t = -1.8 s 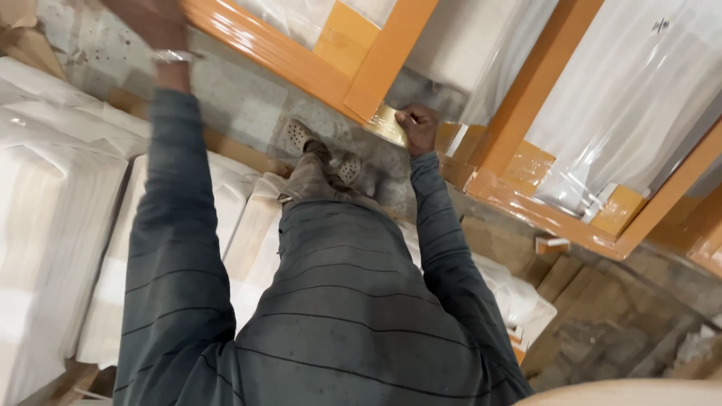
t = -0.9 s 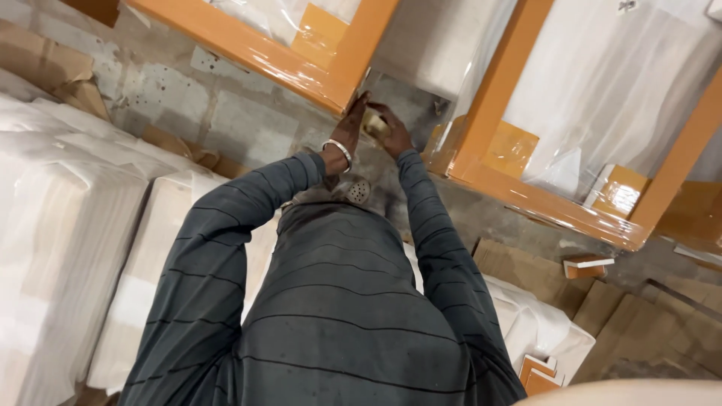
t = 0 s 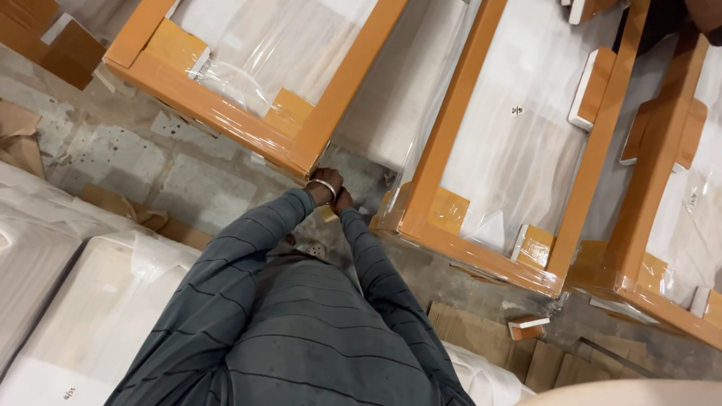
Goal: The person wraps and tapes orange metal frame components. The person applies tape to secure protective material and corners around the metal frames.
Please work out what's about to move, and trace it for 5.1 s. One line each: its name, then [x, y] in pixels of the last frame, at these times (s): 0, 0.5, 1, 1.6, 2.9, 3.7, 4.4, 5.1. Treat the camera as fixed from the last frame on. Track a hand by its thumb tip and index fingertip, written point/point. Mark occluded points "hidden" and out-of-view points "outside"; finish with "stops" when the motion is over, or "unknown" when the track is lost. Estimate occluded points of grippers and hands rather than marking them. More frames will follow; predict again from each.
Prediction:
roll of clear yellowish tape: [327, 211] [342, 218] [359, 226] [293, 234] [183, 151] [292, 224] [373, 153] [395, 112]
left hand: [330, 191]/[328, 186] [338, 202]/[329, 183] [326, 213]/[331, 206] [289, 225]/[276, 206] [161, 52]/[188, 50] [104, 86]/[151, 67] [172, 165]/[174, 129] [336, 198]/[314, 183]
right hand: [324, 197]/[335, 188] [328, 185]/[333, 190] [356, 219]/[357, 217] [288, 236]/[287, 216] [170, 186]/[151, 175] [277, 253]/[264, 232] [350, 181]/[349, 179] [389, 147]/[379, 151]

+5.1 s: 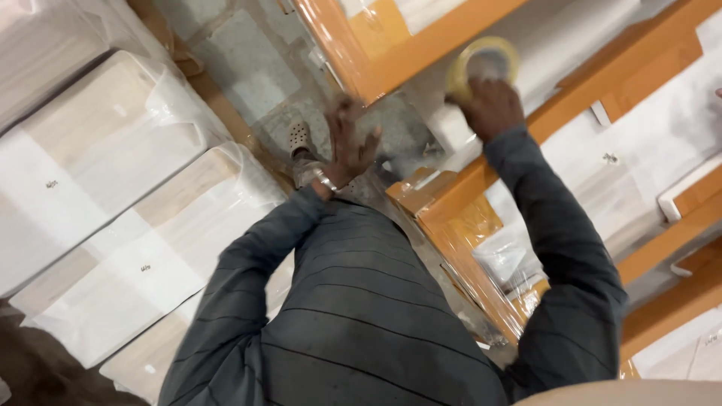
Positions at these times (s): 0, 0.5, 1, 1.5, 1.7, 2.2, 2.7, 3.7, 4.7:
roll of clear yellowish tape: [483, 70] [473, 60] [460, 73] [464, 113] [515, 150] [511, 230] [423, 123] outside outside
left hand: [371, 126]/[357, 98] [433, 96]/[452, 59] [439, 82]/[441, 80] [442, 73]/[448, 67] [416, 121]/[412, 108] [438, 56]/[434, 44] outside outside outside
right hand: [453, 105]/[440, 103] [447, 95]/[451, 79] [448, 85]/[449, 79] [441, 130]/[438, 120] [514, 168]/[521, 161] [515, 230]/[519, 226] [407, 106]/[421, 104] outside outside

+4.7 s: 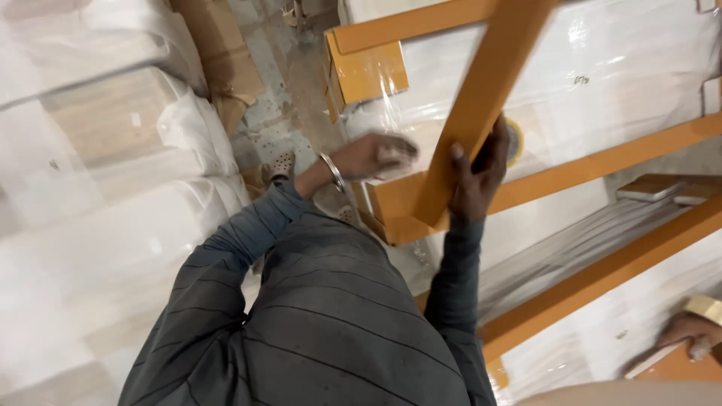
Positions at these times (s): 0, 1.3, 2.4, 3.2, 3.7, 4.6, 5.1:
roll of clear yellowish tape: [508, 142] [477, 165] [477, 165] [477, 165] [488, 156] [363, 104] [358, 107]
orange edge protector strip: [483, 99] [364, 146] [352, 138] [371, 156] stops
left hand: [405, 149]/[410, 141] [431, 196]/[454, 176] [387, 168]/[424, 131] [346, 86]/[349, 50] [347, 95]/[353, 38] [329, 35]/[320, 44] [333, 76]/[347, 76]
right hand: [464, 146]/[500, 115] [367, 222]/[393, 229] [375, 226]/[417, 248] [398, 240]/[427, 247] [478, 158]/[499, 151] [360, 75]/[363, 91] [355, 70]/[355, 84]

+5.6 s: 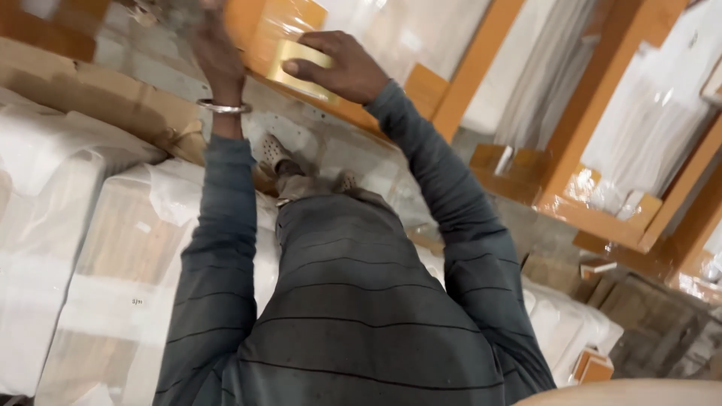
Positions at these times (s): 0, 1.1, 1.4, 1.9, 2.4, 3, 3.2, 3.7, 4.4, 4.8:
roll of clear yellowish tape: [305, 68] [415, 156] [421, 161] [408, 150] [419, 165] [432, 184] [430, 159] [397, 178] [318, 172] [307, 133]
left hand: [222, 30]/[207, 7] [200, 26]/[173, 14] [445, 189]/[427, 140] [384, 163]/[400, 145] [410, 153]/[406, 150] [400, 163]/[403, 152] [379, 191]/[381, 186] [408, 170]/[410, 158] [195, 81]/[209, 64] outside
right hand: [297, 71]/[309, 65] [422, 153]/[427, 154] [424, 153]/[427, 158] [403, 161]/[414, 133] [396, 158]/[399, 149] [435, 181]/[432, 176] [439, 162]/[439, 152] [398, 170]/[401, 159] [309, 207]/[282, 174] [300, 167]/[272, 155]

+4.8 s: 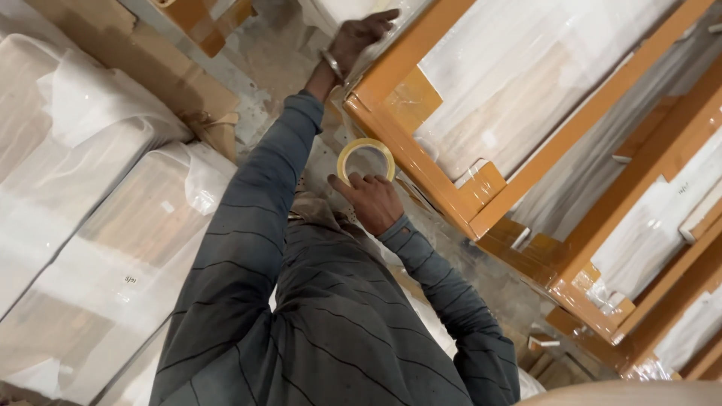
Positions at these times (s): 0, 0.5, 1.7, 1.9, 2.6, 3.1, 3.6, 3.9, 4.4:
roll of clear yellowish tape: [365, 165] [364, 164] [487, 240] [495, 216] [497, 208] [541, 173] [526, 176] [546, 218] [548, 279]
left hand: [378, 32]/[384, 20] [403, 47]/[407, 16] [310, 88]/[347, 62] [351, 143]/[366, 105] [484, 246]/[460, 216] [508, 224]/[518, 207] [515, 197]/[516, 193] [513, 193]/[515, 188] [495, 217]/[480, 203]
right hand: [355, 193]/[334, 176] [354, 189]/[331, 175] [470, 256]/[464, 247] [475, 235]/[472, 229] [509, 235]/[497, 232] [516, 201]/[520, 197] [517, 191]/[518, 185] [537, 236]/[538, 232] [557, 292]/[559, 287]

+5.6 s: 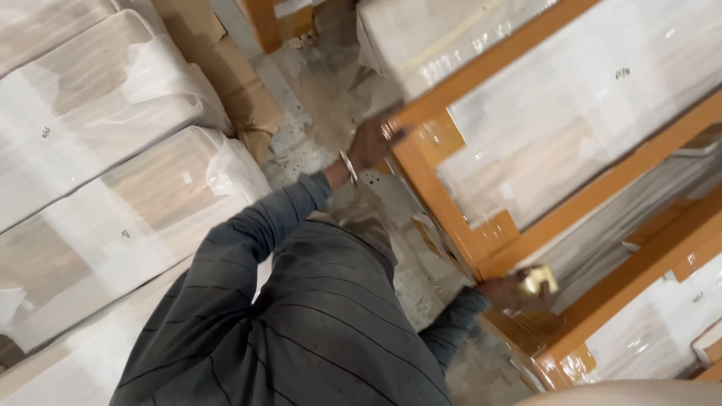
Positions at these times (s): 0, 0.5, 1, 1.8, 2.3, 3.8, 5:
roll of clear yellowish tape: [537, 281] [542, 102] outside outside outside hidden hidden
left hand: [409, 131]/[403, 102] outside outside outside outside outside outside
right hand: [551, 280]/[567, 290] [529, 103]/[559, 105] outside outside outside outside outside

